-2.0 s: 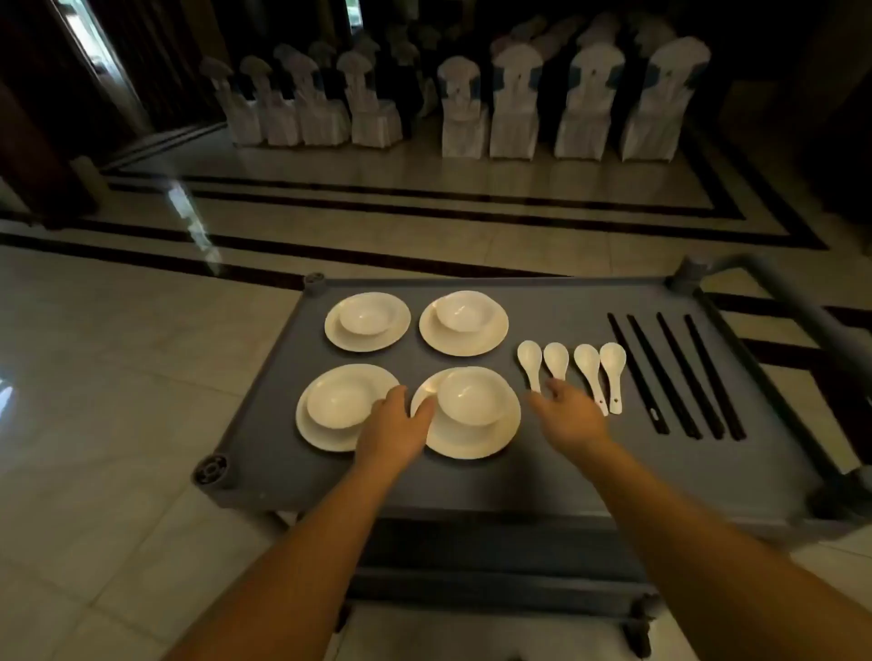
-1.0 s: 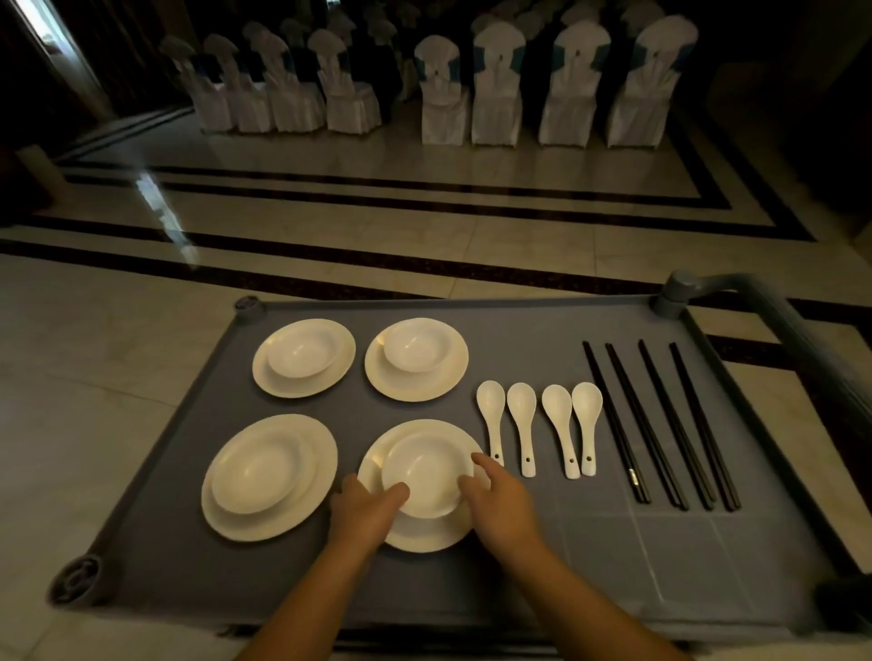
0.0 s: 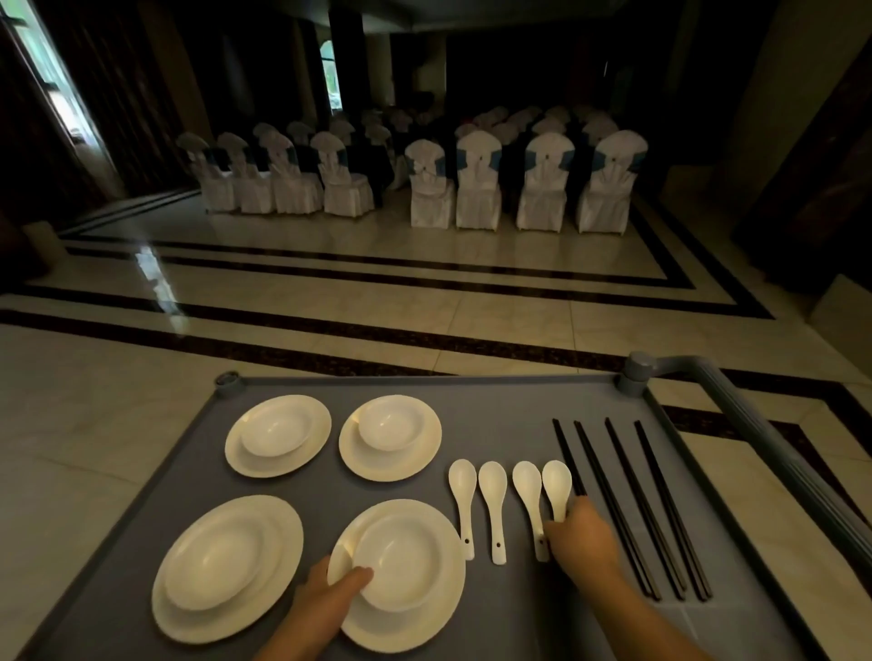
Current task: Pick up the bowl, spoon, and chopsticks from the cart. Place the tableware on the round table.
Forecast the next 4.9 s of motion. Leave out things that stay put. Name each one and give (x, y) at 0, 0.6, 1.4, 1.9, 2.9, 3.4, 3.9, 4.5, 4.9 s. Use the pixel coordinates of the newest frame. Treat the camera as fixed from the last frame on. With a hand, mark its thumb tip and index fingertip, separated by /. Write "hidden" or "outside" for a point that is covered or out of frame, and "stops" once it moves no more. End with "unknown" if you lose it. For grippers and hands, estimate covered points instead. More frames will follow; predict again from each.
white bowl on a plate: (398, 570) (398, 568) (398, 568) (399, 570) (398, 570) (398, 556) outside hidden hidden
white ceramic spoon: (559, 496) (587, 479) (579, 501) (533, 477) (452, 529) (452, 513) (312, 584) hidden hidden
pair of black chopsticks: (579, 485) (579, 485) (584, 502) (530, 470) (454, 507) (453, 505) (317, 574) hidden hidden
left hand: (372, 571)/(351, 557) (367, 566)/(343, 556) (366, 565)/(346, 555) (367, 566)/(349, 552) (369, 572)/(344, 563) (361, 564)/(332, 535) outside unknown
right hand: (550, 530)/(565, 518) (591, 503)/(593, 509) (579, 522)/(594, 520) (518, 492)/(515, 495) (425, 552)/(451, 543) (426, 540)/(438, 530) (285, 656)/(302, 629) unknown

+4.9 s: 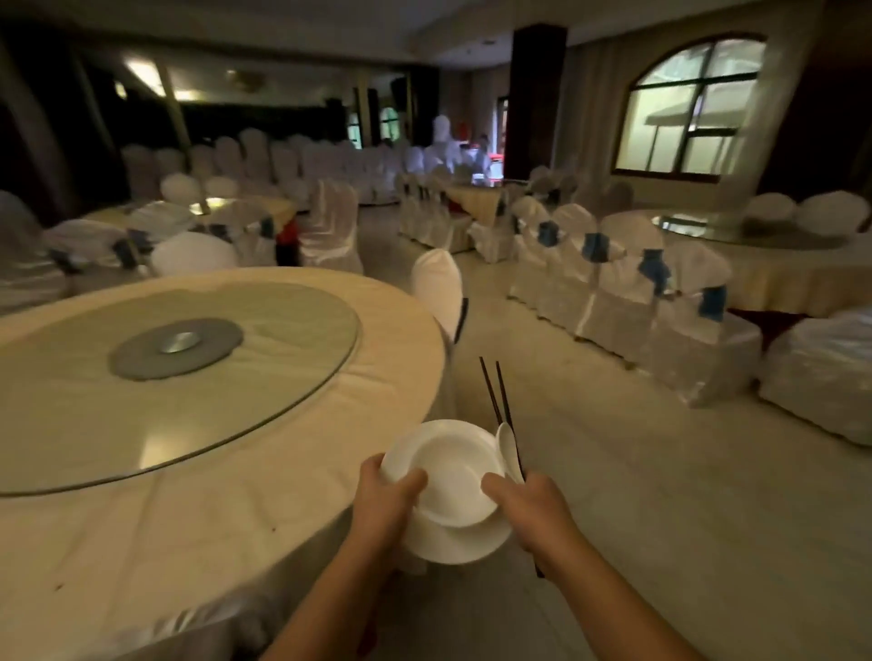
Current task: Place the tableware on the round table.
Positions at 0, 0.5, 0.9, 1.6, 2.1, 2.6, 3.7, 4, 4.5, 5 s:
white bowl on a plate: (451, 487) (273, 559) (165, 580) (103, 536) (132, 529) (155, 546) (131, 525) stops
white ceramic spoon: (510, 457) (327, 492) (231, 505) (170, 481) (186, 488) (209, 510) (144, 530) (153, 527) (164, 533) (160, 513)
pair of black chopsticks: (518, 462) (335, 492) (240, 508) (177, 489) (191, 491) (213, 508) (166, 506) (209, 489) (212, 491) (224, 468)
left hand: (421, 471)/(394, 451) (223, 565)/(182, 563) (107, 588)/(62, 591) (54, 536)/(31, 534) (95, 539)/(88, 531) (128, 550)/(93, 555) (114, 536)/(124, 530) (124, 542)/(137, 536) (129, 547)/(143, 533) (131, 504)/(147, 496)
right hand: (482, 486)/(491, 484) (303, 537)/(318, 527) (200, 552)/(225, 542) (144, 517)/(160, 526) (159, 514)/(176, 513) (179, 529)/(209, 528) (156, 530)/(155, 535) (184, 511)/(187, 516) (192, 514)/(191, 518) (208, 490)/(203, 497)

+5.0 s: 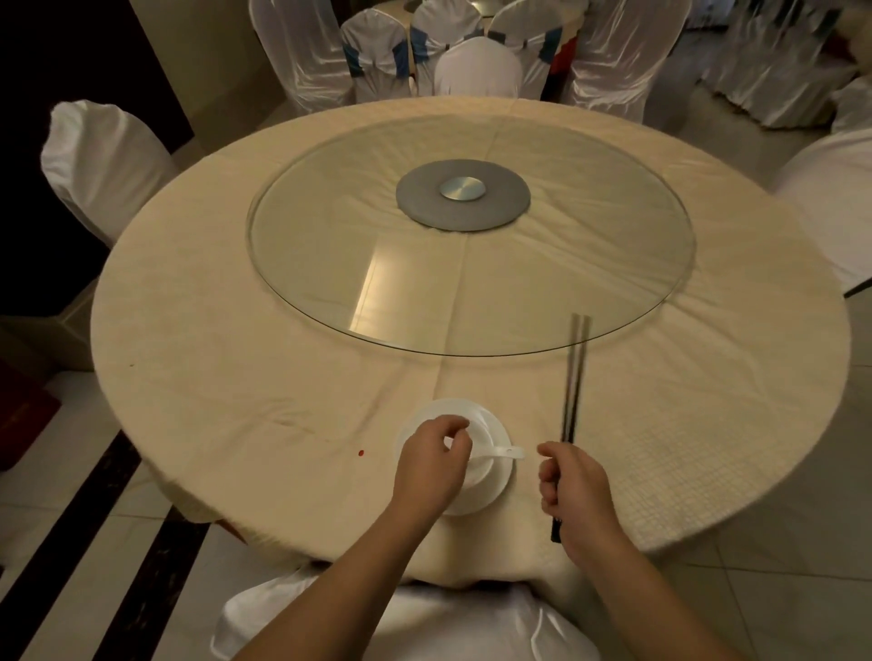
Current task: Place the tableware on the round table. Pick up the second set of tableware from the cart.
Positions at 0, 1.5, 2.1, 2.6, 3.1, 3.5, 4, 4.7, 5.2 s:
pair of black chopsticks: (568, 431) (515, 474) (489, 468) (490, 467) (492, 466) (491, 465) (487, 469) (481, 475) hidden
left hand: (461, 428)/(474, 422) (413, 422)/(425, 435) (423, 429)/(438, 445) (476, 518)/(481, 533) (480, 533)/(495, 540) (481, 534)/(494, 543) (472, 528)/(472, 548) (796, 654)/(778, 588) unknown
right hand: (542, 450)/(536, 458) (511, 513)/(496, 529) (476, 539)/(474, 533) (475, 523)/(473, 529) (485, 522)/(475, 523) (487, 526)/(475, 527) (493, 535)/(490, 551) outside unknown

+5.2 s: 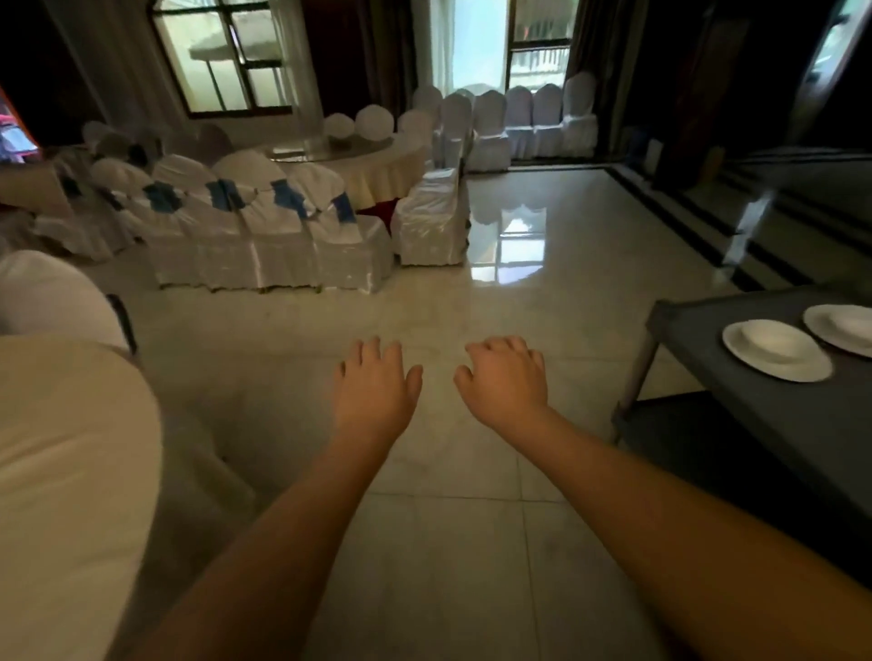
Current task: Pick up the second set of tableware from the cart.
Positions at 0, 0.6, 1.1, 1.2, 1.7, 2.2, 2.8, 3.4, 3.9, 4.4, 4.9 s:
white bowl on a plate: (777, 348) (777, 348) (777, 348) (777, 348) (782, 347) (773, 358) (867, 423) outside (868, 437) stops
left hand: (416, 369)/(392, 355) (671, 316)/(658, 294) (772, 325)/(772, 304) (780, 331)/(780, 310) (780, 325)/(753, 310) (759, 336)/(756, 337) (847, 396)/(856, 399) (862, 402)/(869, 396) (856, 407)/(861, 399) stops
right hand: (462, 364)/(469, 352) (717, 330)/(732, 326) (826, 356)/(855, 365) (832, 365)/(863, 374) (821, 354)/(855, 382) (810, 356)/(817, 378) outside outside outside outside outside

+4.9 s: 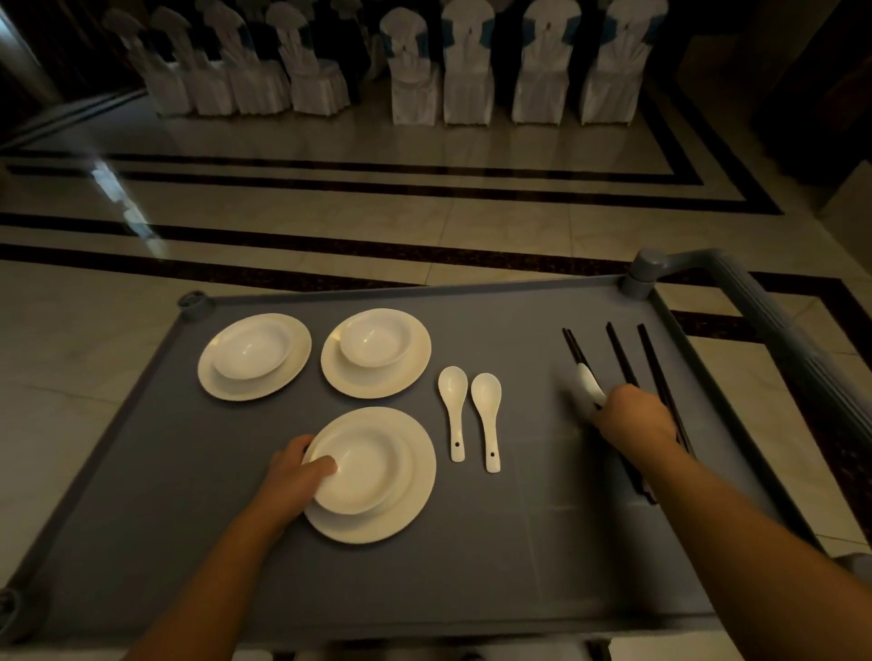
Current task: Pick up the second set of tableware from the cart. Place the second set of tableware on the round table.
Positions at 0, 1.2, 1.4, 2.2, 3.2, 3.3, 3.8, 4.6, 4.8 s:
white bowl on a plate: (365, 473) (362, 471) (357, 477) (257, 519) hidden hidden hidden hidden hidden
white ceramic spoon: (595, 391) (426, 443) (422, 451) (311, 445) hidden hidden hidden hidden hidden
pair of black chopsticks: (606, 412) (427, 468) (422, 480) (322, 465) hidden hidden hidden hidden hidden
left hand: (332, 464)/(322, 442) (333, 470)/(319, 446) (331, 475)/(323, 457) (219, 544)/(195, 530) unknown
right hand: (605, 421)/(616, 422) (376, 460)/(410, 473) (374, 472)/(402, 467) (269, 484)/(299, 461) unknown

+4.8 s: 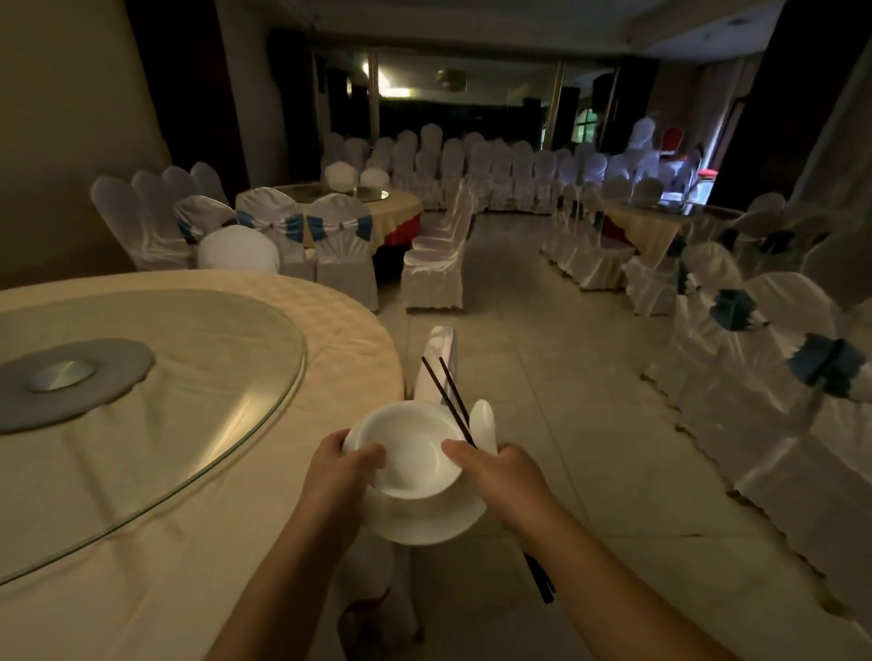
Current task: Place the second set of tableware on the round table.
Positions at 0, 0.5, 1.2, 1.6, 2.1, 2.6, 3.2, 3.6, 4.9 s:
white bowl on a plate: (416, 465) (441, 377) (360, 360) (344, 383) (345, 401) (343, 403) (352, 376) stops
white ceramic spoon: (484, 432) (477, 344) (375, 324) (347, 351) (346, 372) (340, 372) (360, 356) (371, 361) (358, 374)
pair of black chopsticks: (488, 470) (483, 369) (387, 340) (360, 362) (357, 381) (353, 379) (371, 363) (379, 378) (378, 386)
left hand: (384, 452)/(368, 430) (419, 376)/(395, 373) (344, 374)/(324, 373) (337, 395)/(317, 401) (341, 409)/(323, 420) (338, 410)/(309, 436) (357, 358)/(360, 357) (361, 381)/(367, 379) (357, 387)/(361, 384)
right hand: (445, 443)/(465, 453) (456, 354)/(458, 364) (366, 340)/(377, 353) (344, 367)/(355, 375) (344, 381)/(346, 390) (339, 384)/(344, 389) (366, 366)/(369, 371) (373, 370)/(381, 383) (357, 365)/(359, 373)

